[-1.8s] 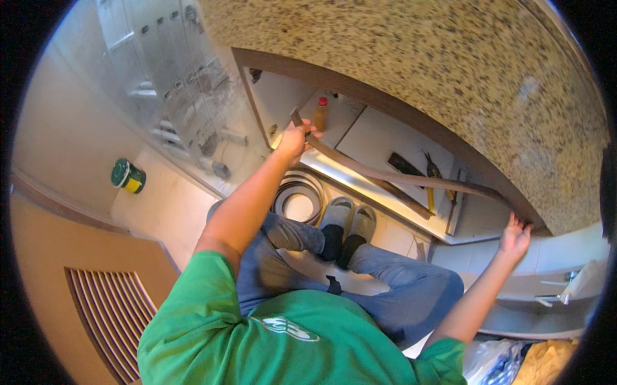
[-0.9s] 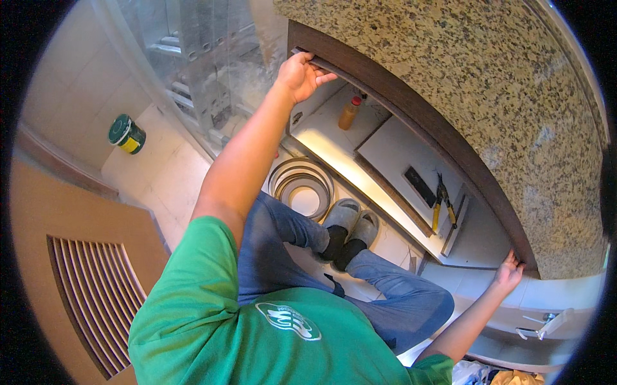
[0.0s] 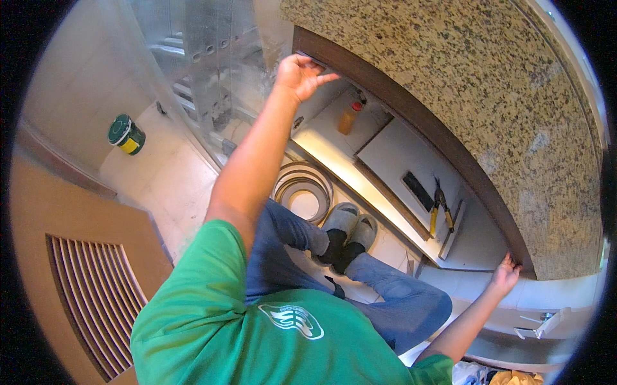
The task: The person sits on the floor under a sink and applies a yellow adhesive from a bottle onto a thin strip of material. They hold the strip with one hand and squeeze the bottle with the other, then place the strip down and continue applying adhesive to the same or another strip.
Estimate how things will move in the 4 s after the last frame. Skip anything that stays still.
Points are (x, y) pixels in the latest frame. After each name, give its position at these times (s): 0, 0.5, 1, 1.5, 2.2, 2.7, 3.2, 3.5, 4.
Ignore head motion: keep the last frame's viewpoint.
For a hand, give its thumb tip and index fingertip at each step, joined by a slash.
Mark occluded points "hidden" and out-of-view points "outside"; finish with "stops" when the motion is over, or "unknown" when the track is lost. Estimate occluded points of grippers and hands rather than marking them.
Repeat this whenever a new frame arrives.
long brown edge banding strip: (424, 137) (425, 135) (421, 138) (367, 234) (367, 256) (346, 251) (348, 251) (352, 253) (349, 241)
left hand: (309, 55)/(322, 48) (310, 52)/(319, 50) (303, 52)/(312, 49) (298, 150)/(301, 148) (415, 337)/(395, 341) (476, 371)/outside (481, 380)/outside (438, 321)/(439, 312) (357, 254)/(362, 243)
right hand: (520, 266)/(521, 256) (521, 265)/(521, 255) (520, 266)/(520, 256) (487, 265)/(482, 255) (444, 256)/(444, 248) (439, 255)/(439, 247) (437, 255)/(437, 246) (448, 260)/(445, 252) (435, 263)/(445, 241)

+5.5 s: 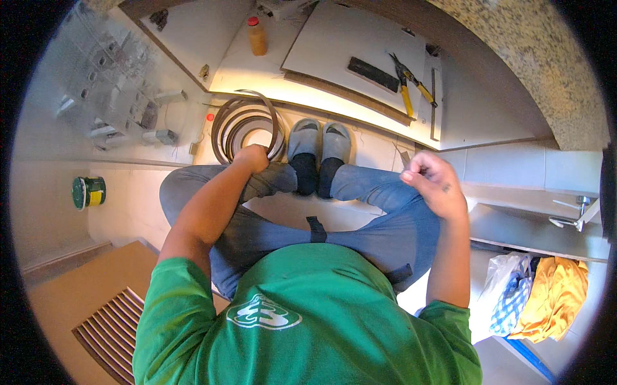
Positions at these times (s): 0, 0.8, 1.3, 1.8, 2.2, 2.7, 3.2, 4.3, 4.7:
long brown edge banding strip: (273, 111) (392, 33) (357, 25) stops
left hand: (263, 160)/(263, 156) (366, 142)/(364, 134) (369, 79)/(369, 67) (256, 85)/(249, 92) (230, 123)/(227, 120) (235, 149)/(233, 149) (234, 133)/(236, 136) (228, 182)/(221, 175) (220, 194)/(216, 193)
right hand: (400, 174)/(411, 178) (399, 173)/(395, 169) (388, 182)/(388, 178) (388, 179)/(388, 175) (386, 178)/(388, 175) (360, 172)/(361, 166) (359, 180)/(361, 175) (279, 167)/(277, 159) (283, 163)/(281, 156)

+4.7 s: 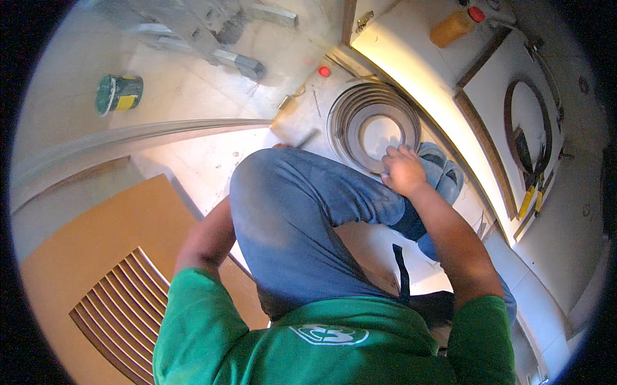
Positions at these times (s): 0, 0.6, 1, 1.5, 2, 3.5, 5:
short edge banding strip: (304, 141) (215, 179) (480, 239) (480, 265) (442, 247) stops
left hand: (292, 165)/(285, 160) (205, 196)/(210, 204) (390, 262)/(398, 230) (220, 193)/(249, 178) (429, 142)/(409, 142) unknown
right hand: (386, 177)/(387, 166) (381, 182)/(383, 159) (567, 234)/(530, 212) (518, 234)/(499, 228) (431, 239)/(430, 235) (430, 231)/(431, 219) (427, 232)/(429, 239)

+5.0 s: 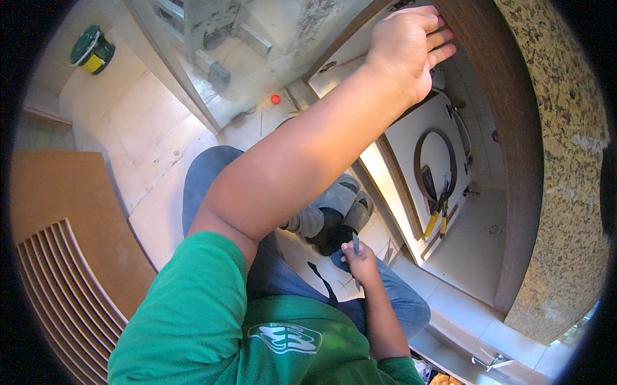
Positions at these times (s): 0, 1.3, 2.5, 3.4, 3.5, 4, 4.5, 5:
short edge banding strip: (358, 256) (352, 252) (356, 253) (356, 246) (356, 246) (346, 244) (336, 242) (331, 242)
left hand: (435, 15)/(441, 9) (443, 6)/(468, 6) outside (391, 19)/(385, 11) (366, 78)/(353, 74) (282, 140)/(286, 135) (354, 113)/(356, 80) (384, 92)/(373, 73)
right hand: (343, 245)/(344, 252) (338, 247)/(341, 255) (343, 245)/(345, 251) (343, 241)/(345, 247) (344, 240)/(344, 247) (336, 244)/(336, 244) (326, 246)/(323, 245) (329, 240)/(324, 238)

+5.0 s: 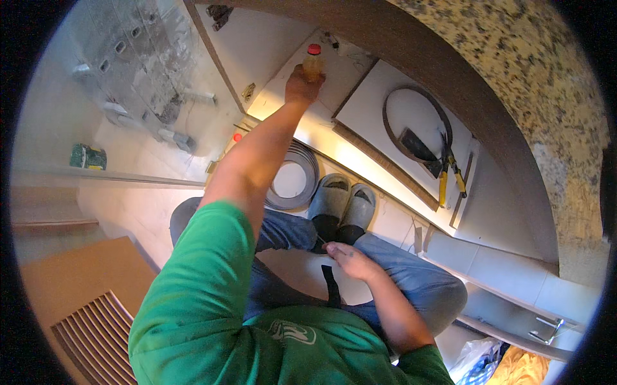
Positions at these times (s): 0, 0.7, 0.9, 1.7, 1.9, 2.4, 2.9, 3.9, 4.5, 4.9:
short edge banding strip: (333, 247) (396, 322) (408, 347) (415, 353) (417, 352) (420, 351) (420, 351) (422, 348) (423, 351) (417, 349)
yellow adhesive bottle with red cap: (311, 65) (371, 267) (433, 333) (485, 360) (483, 363) (488, 359) (489, 356) (486, 359) (478, 356) (454, 342)
left hand: (325, 79)/(306, 68) (296, 204)/(371, 177) (346, 250)/(442, 248) (452, 292)/(512, 298) (457, 299)/(509, 307) (466, 289)/(516, 299) (468, 291)/(516, 300) (467, 299)/(511, 303) (440, 297)/(499, 292) (402, 259)/(459, 270)
right hand: (327, 247)/(326, 245) (412, 293)/(382, 277) (428, 319)/(399, 314) (439, 333)/(410, 315) (444, 332)/(415, 312) (446, 331)/(421, 313) (445, 332)/(421, 315) (447, 329)/(420, 307) (443, 333)/(415, 321) (432, 331)/(401, 315)

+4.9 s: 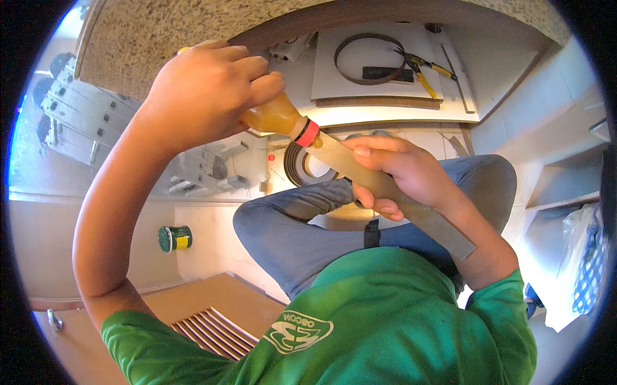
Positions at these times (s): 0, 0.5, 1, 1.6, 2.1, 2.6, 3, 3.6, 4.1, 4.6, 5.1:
short edge banding strip: (392, 192) (298, 155) (235, 100) (228, 84) (226, 80) (219, 85) (216, 85) (214, 82) (219, 84) (211, 86) (220, 87)
yellow adhesive bottle with red cap: (271, 113) (288, 132) (315, 133) stops
left hand: (244, 109)/(258, 89) (297, 143)/(284, 131) (321, 143)/(315, 137) stops
right hand: (361, 152)/(332, 156) (286, 123)/(271, 133) (219, 91)/(222, 95) (210, 82)/(212, 79) (207, 81)/(209, 75) (204, 92)/(204, 78) (203, 93)/(203, 79) (203, 88)/(203, 78) (208, 91)/(208, 77) (199, 89)/(200, 83) (204, 86)/(202, 79)

